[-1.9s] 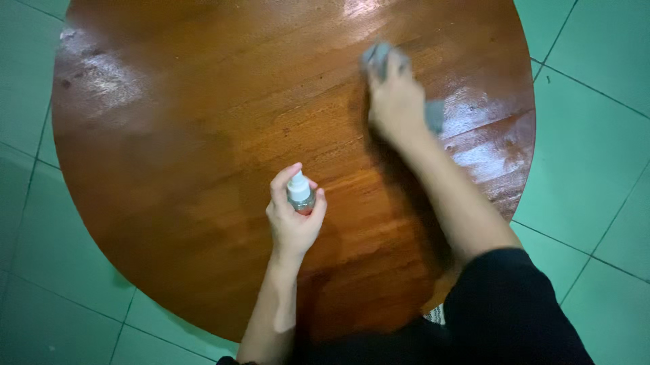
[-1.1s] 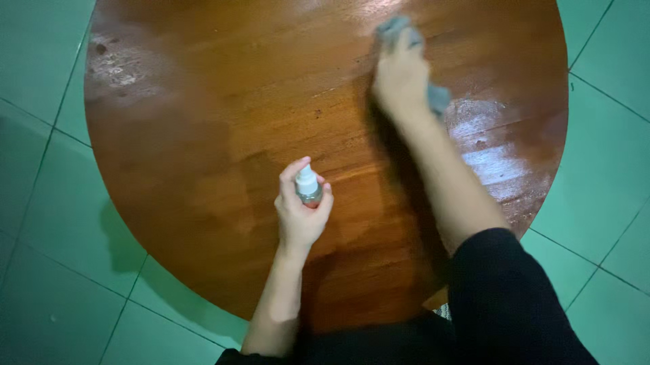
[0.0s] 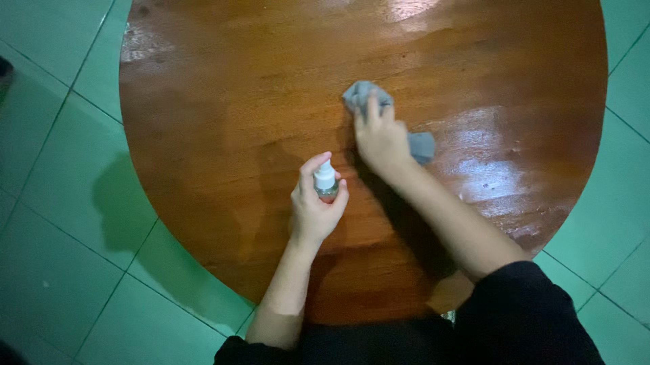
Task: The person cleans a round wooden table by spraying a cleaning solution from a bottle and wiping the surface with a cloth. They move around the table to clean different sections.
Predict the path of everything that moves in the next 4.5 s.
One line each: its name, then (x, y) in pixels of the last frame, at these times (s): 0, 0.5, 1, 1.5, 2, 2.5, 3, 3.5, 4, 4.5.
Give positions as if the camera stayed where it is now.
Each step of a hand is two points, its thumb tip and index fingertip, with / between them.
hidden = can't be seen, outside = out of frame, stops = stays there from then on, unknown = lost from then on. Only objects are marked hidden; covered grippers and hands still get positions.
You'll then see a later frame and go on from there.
small clear spray bottle with white nozzle: (327, 188) (311, 190) (288, 195) (269, 187) (267, 186) (267, 189) (274, 179) (293, 180) (309, 173) (258, 119)
gray cleaning cloth: (382, 116) (376, 108) (353, 94) (333, 73) (320, 87) (325, 119) (369, 146) (422, 191) (431, 175) (373, 107)
left hand: (343, 180)/(325, 154) (328, 182)/(307, 159) (305, 187)/(281, 165) (286, 179)/(261, 157) (283, 177)/(258, 156) (282, 181)/(258, 160) (286, 170)/(265, 148) (303, 174)/(287, 152) (315, 169)/(307, 145) (273, 120)/(259, 83)
right hand: (365, 118)/(364, 94) (353, 113)/(352, 91) (330, 107)/(332, 82) (310, 87)/(311, 65) (304, 99)/(306, 79) (315, 128)/(309, 105) (368, 168)/(357, 137) (407, 195)/(408, 171) (415, 183)/(415, 155) (362, 116)/(355, 93)

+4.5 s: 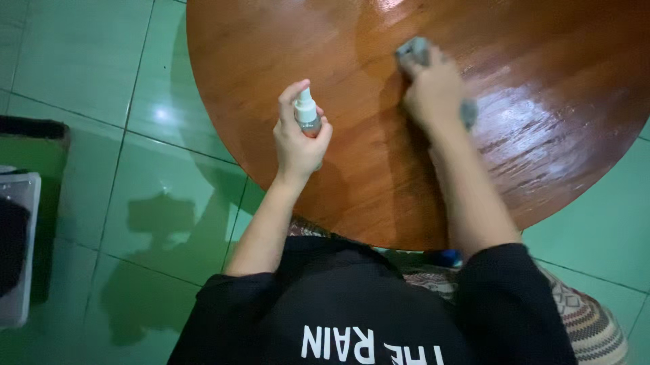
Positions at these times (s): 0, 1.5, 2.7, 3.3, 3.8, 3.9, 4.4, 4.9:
small clear spray bottle with white nozzle: (310, 122) (308, 137) (368, 133) (309, 157) (310, 159) (311, 159) (313, 158) (301, 154)
gray cleaning cloth: (429, 73) (420, 108) (402, 152) (455, 144) (483, 123) (473, 103) (436, 107) (414, 104)
left hand: (324, 118)/(304, 84) (325, 134)/(312, 100) (377, 136)/(378, 100) (326, 152)/(311, 120) (328, 158)/(312, 124) (329, 157)/(313, 123) (329, 156)/(314, 123) (318, 154)/(300, 120)
right hand: (417, 86)/(405, 62) (405, 112)/(401, 82) (411, 148)/(404, 110) (436, 148)/(445, 108) (459, 128)/(471, 87) (454, 115)/(460, 71) (426, 116)/(433, 81) (405, 108)/(405, 76)

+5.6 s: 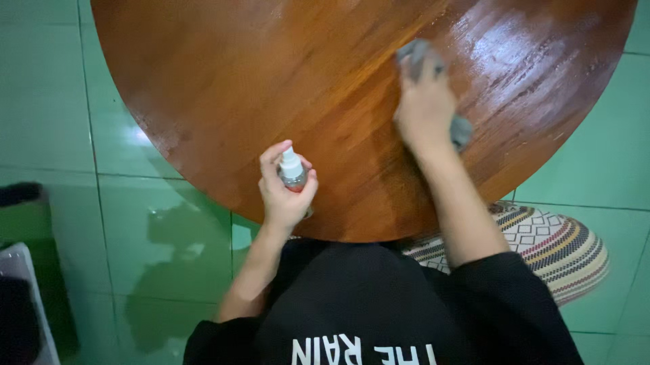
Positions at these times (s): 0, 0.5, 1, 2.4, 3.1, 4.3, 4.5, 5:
small clear spray bottle with white nozzle: (294, 177) (280, 177) (309, 177) (361, 184) stops
gray cleaning cloth: (429, 84) (432, 101) (464, 116) (535, 133) (595, 131) (555, 133) (615, 90) (594, 87)
left hand: (312, 169)/(286, 142) (299, 170)/(276, 141) (326, 175)/(307, 143) (378, 181)/(364, 148) stops
right hand: (409, 103)/(404, 66) (413, 118)/(412, 80) (443, 129)/(446, 93) (517, 139)/(528, 100) (570, 136)/(580, 98) (542, 135)/(552, 98) (590, 93)/(600, 58) (565, 96)/(587, 60)

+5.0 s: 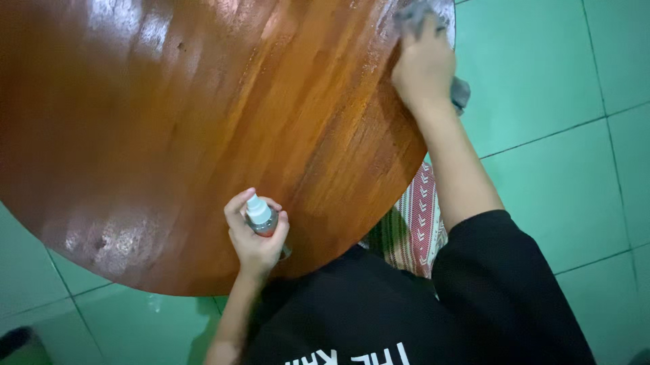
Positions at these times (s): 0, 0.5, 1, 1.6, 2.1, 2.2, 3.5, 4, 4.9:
small clear spray bottle with white nozzle: (263, 221) (259, 216) (260, 213) (261, 224) (263, 227) (265, 226) (272, 231) (273, 229) (267, 232)
gray cleaning cloth: (428, 45) (408, 61) (411, 113) (422, 144) (421, 147) (402, 154) (394, 152) (380, 162) (379, 153)
left hand: (283, 212)/(250, 189) (280, 208)/(245, 186) (280, 206)/(247, 184) (280, 214)/(251, 190) (281, 216)/(252, 192) (282, 216)/(254, 193) (290, 223)/(262, 199) (289, 220)/(262, 197) (285, 221)/(254, 200)
right hand: (411, 61)/(409, 27) (395, 79)/(385, 45) (404, 127)/(393, 95) (410, 160)/(399, 131) (410, 163)/(395, 140) (396, 171)/(382, 147) (385, 166)/(373, 145) (375, 181)/(361, 156) (372, 168)/(357, 143)

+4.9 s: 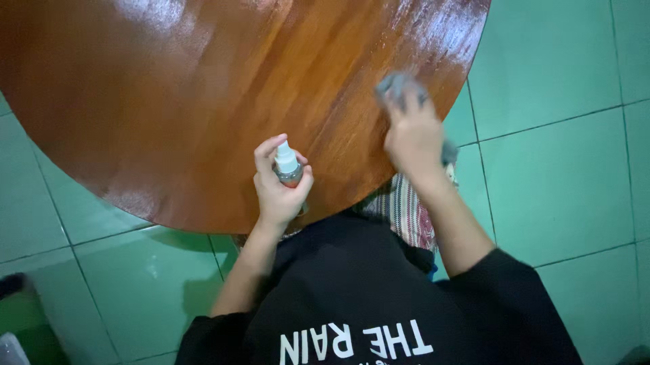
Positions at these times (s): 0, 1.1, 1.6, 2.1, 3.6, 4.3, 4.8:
small clear spray bottle with white nozzle: (289, 173) (286, 170) (279, 165) (286, 167) (450, 136) (456, 146) (448, 144)
gray cleaning cloth: (411, 112) (394, 132) (413, 115) (384, 106) (384, 106) (329, 124) (330, 124)
left hand: (307, 166)/(281, 137) (303, 160)/(276, 133) (296, 156)/(267, 128) (303, 158)/(276, 129) (406, 122)/(397, 83) (339, 128)/(347, 98) (344, 131)/(350, 101)
right hand: (401, 127)/(391, 99) (379, 149)/(380, 119) (405, 127)/(399, 102) (372, 121)/(361, 96) (437, 135)/(464, 103) (442, 137)/(468, 98) (436, 141)/(482, 95)

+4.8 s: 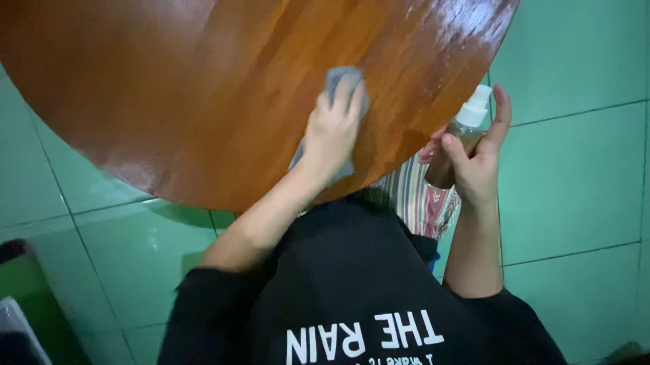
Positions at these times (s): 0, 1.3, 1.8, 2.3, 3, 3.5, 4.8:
small clear spray bottle with white nozzle: (458, 142) (431, 153) (388, 154) (468, 157) (455, 153) (455, 151) (445, 145)
gray cleaning cloth: (337, 115) (332, 153) (335, 160) (360, 138) (320, 176) (314, 169) (318, 170)
left hand: (351, 122)/(360, 91) (334, 137)/(334, 112) (344, 144)/(343, 117) (366, 150)/(378, 118) (336, 176)/(346, 155) (331, 169)/(340, 149) (329, 170)/(342, 147)
right hand: (446, 139)/(498, 93) (434, 137)/(461, 84) (375, 156)/(389, 115) (452, 153)/(496, 107) (441, 149)/(474, 104) (439, 145)/(480, 103) (425, 141)/(446, 113)

